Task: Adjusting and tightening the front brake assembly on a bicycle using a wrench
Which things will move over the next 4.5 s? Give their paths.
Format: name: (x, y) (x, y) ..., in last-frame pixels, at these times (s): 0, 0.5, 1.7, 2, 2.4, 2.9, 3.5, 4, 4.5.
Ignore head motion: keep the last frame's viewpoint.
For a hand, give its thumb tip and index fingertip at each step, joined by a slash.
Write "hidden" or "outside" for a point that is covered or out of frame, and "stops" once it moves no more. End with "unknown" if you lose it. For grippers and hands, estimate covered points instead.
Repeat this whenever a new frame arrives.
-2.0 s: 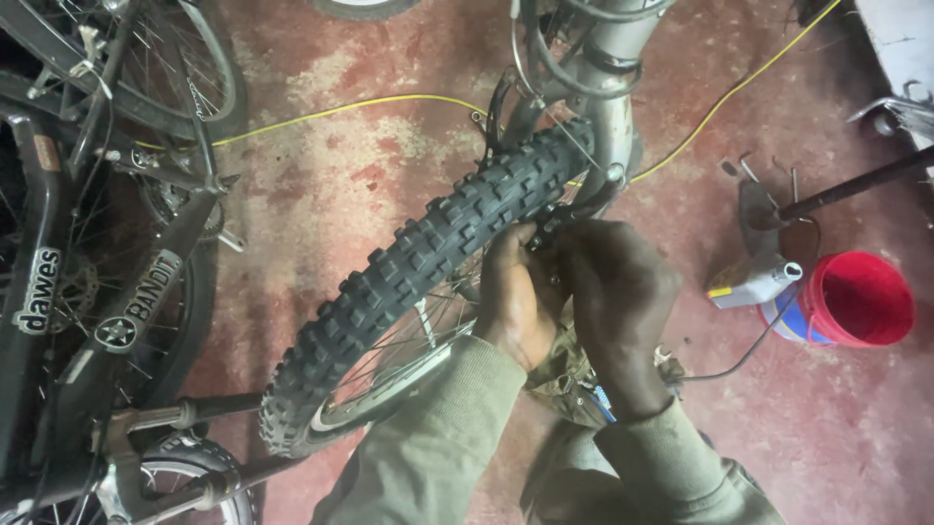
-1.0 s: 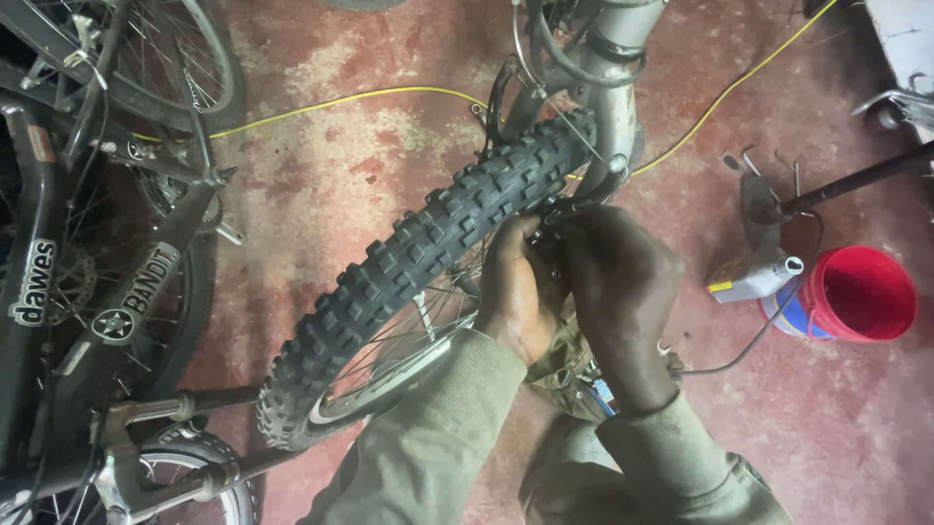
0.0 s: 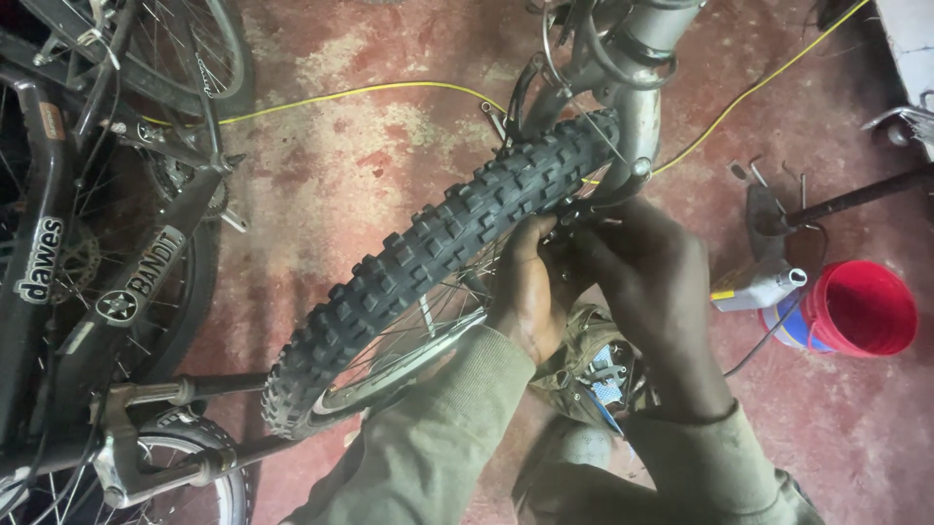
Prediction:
right hand: (564, 242)/(575, 220) (588, 248)/(591, 207) (582, 217)/(588, 220) (580, 214)/(596, 217) (585, 219)/(595, 216) (593, 221)/(604, 209) (586, 231)/(597, 216) (587, 244)/(584, 230) (576, 281)/(568, 274)

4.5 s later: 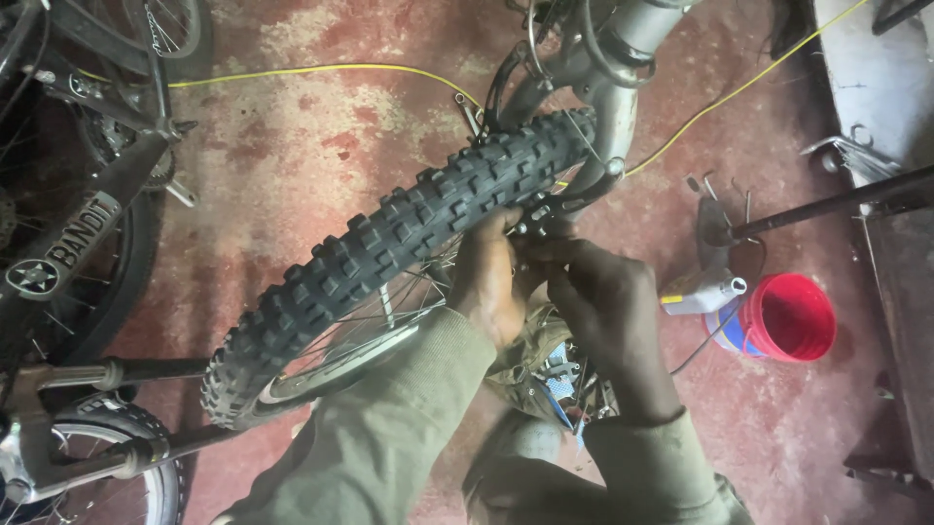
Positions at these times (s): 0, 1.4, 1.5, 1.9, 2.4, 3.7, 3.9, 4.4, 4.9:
black brake arm with pad: (539, 209) (548, 215) (547, 214) (546, 213) (550, 216) (577, 211) (573, 215) (556, 222) (537, 223)
left hand: (528, 197)/(539, 205) (522, 209)/(529, 213) (520, 209)/(526, 214) (520, 210)/(532, 211) (529, 215)/(543, 219) (537, 216)/(562, 224) (542, 216)/(576, 223) (530, 214)/(551, 219) (514, 210)/(521, 218)
right hand: (538, 276)/(531, 269) (556, 229)/(573, 223) (555, 231)/(572, 221) (554, 230)/(564, 225) (557, 224)/(572, 216) (594, 231)/(600, 221) (625, 227)/(629, 225) (605, 261)/(601, 251) (593, 259)/(588, 251)

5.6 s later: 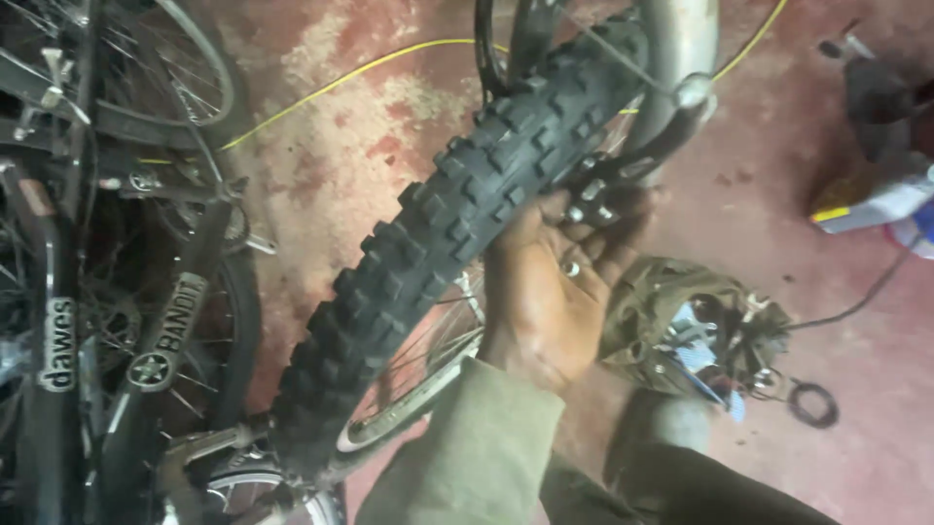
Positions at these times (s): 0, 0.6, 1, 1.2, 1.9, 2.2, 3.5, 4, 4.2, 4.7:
folding hex key multi-tool: hidden hidden hidden (716, 250) hidden hidden hidden (698, 299) (687, 311) (692, 317)
black brake arm with pad: (598, 185) (604, 127) (586, 145) (590, 158) (599, 172) (592, 179) (586, 182) (562, 194) (568, 191) (570, 185)
small silver nut: (571, 268) (571, 220) (555, 236) (559, 247) hidden hidden (560, 275) (538, 278) (546, 276) (545, 275)
left hand: (558, 197)/(597, 185) (556, 146)/(626, 118) (545, 168)/(593, 148) (549, 148)/(585, 163) (557, 181)/(586, 178) (552, 172)/(580, 164) (544, 180)/(560, 174) (521, 189)/(552, 197) (524, 189)/(557, 191) (520, 201)/(544, 206)
right hand: (532, 314)/(528, 317) (536, 289)/(533, 288) (626, 285)/(624, 281) (760, 139)/(774, 146) (595, 187)/(622, 175) (595, 180)/(608, 175) (588, 202)/(604, 194) (748, 194)/(755, 157) (729, 208)/(745, 166) (679, 203)/(706, 189)

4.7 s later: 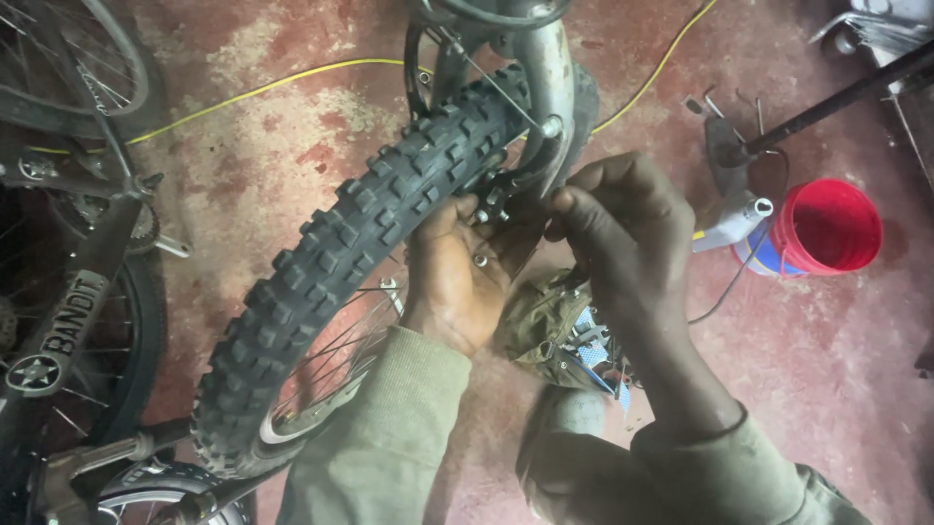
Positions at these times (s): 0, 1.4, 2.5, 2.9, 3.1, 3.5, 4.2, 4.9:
folding hex key multi-tool: (578, 274) hidden hidden (668, 234) (585, 278) (573, 253) (533, 230) (514, 210)
left hand: (461, 202)/(479, 207) (470, 201)/(487, 207) (481, 194)/(496, 205) (488, 194)/(481, 204) (480, 206)/(464, 219) (473, 164)/(481, 167) (453, 178)/(464, 168) (459, 178)/(475, 165)
right hand: (566, 196)/(582, 188) (518, 227)/(521, 203) (511, 210)/(521, 202) (719, 134)/(697, 134) (594, 190)/(592, 206) (561, 198)/(547, 177) (519, 240)/(519, 233) (512, 247)/(517, 220)

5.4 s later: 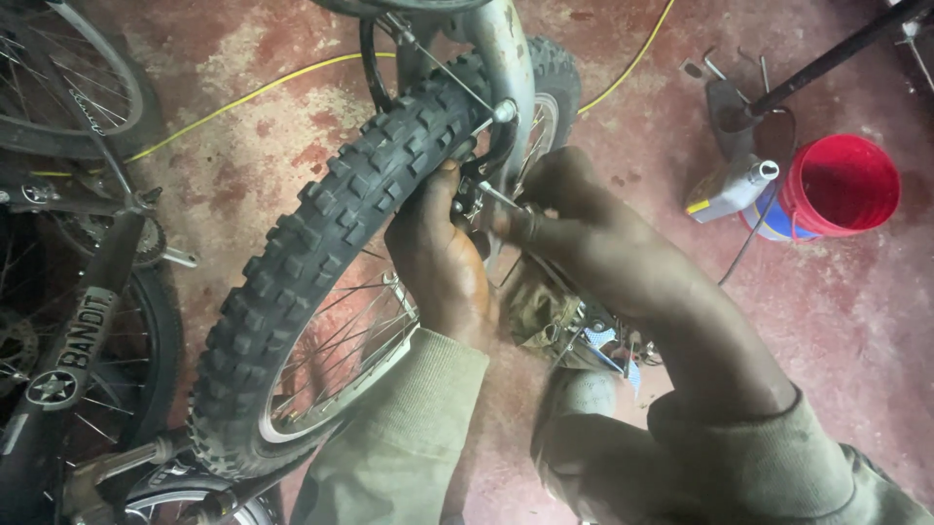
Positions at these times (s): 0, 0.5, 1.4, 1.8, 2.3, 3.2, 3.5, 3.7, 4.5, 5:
folding hex key multi-tool: (540, 248) (515, 220) (536, 229) (542, 262) (531, 229) (534, 213) (553, 249) (525, 224) (526, 214) (525, 225)
right hand: (515, 222)/(517, 204) (533, 242)/(512, 201) (521, 249)/(523, 212) (541, 210)/(506, 228) (531, 265)/(518, 233) (534, 239)/(536, 254) (544, 202)/(519, 226) (533, 261)/(514, 214) (540, 242)/(526, 244) (527, 227)/(529, 257)

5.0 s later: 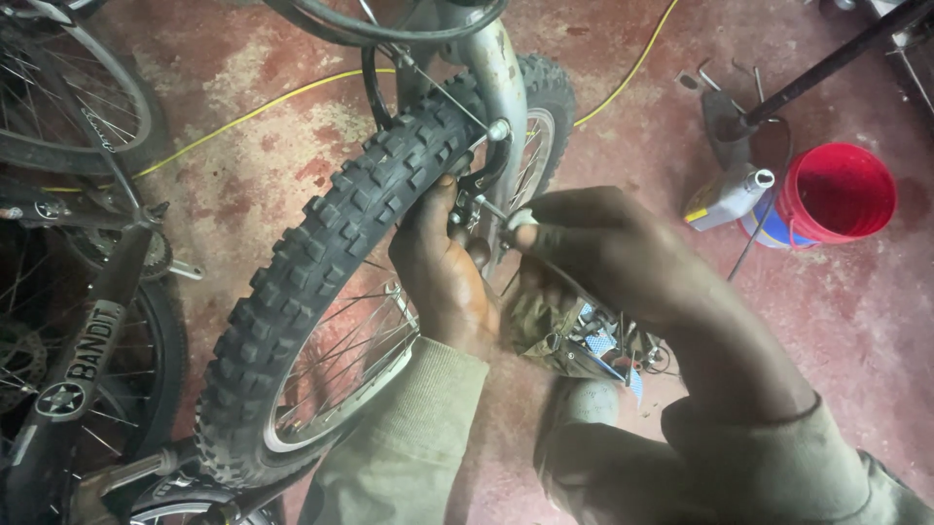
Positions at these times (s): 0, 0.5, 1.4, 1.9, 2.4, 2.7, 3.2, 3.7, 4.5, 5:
folding hex key multi-tool: (525, 233) (524, 233) (543, 263) (522, 230) (555, 262) (527, 226) (506, 216) (548, 244) (531, 229) (530, 226)
left hand: (440, 188)/(454, 176) (447, 190)/(457, 176) (446, 192)/(456, 182) (447, 196)/(456, 170) (449, 192)/(461, 173) (439, 209)/(451, 208) (445, 192)/(460, 176) (448, 194)/(460, 183) (452, 193)/(464, 171) (450, 194)/(459, 170)
right hand: (528, 235)/(530, 264) (524, 250)/(510, 251) (524, 233)/(498, 227) (527, 257)/(541, 269) (537, 229)/(528, 265) (526, 246)/(521, 243) (528, 228)/(534, 252) (543, 203)/(517, 241) (523, 258)/(530, 235) (534, 249)/(536, 213)

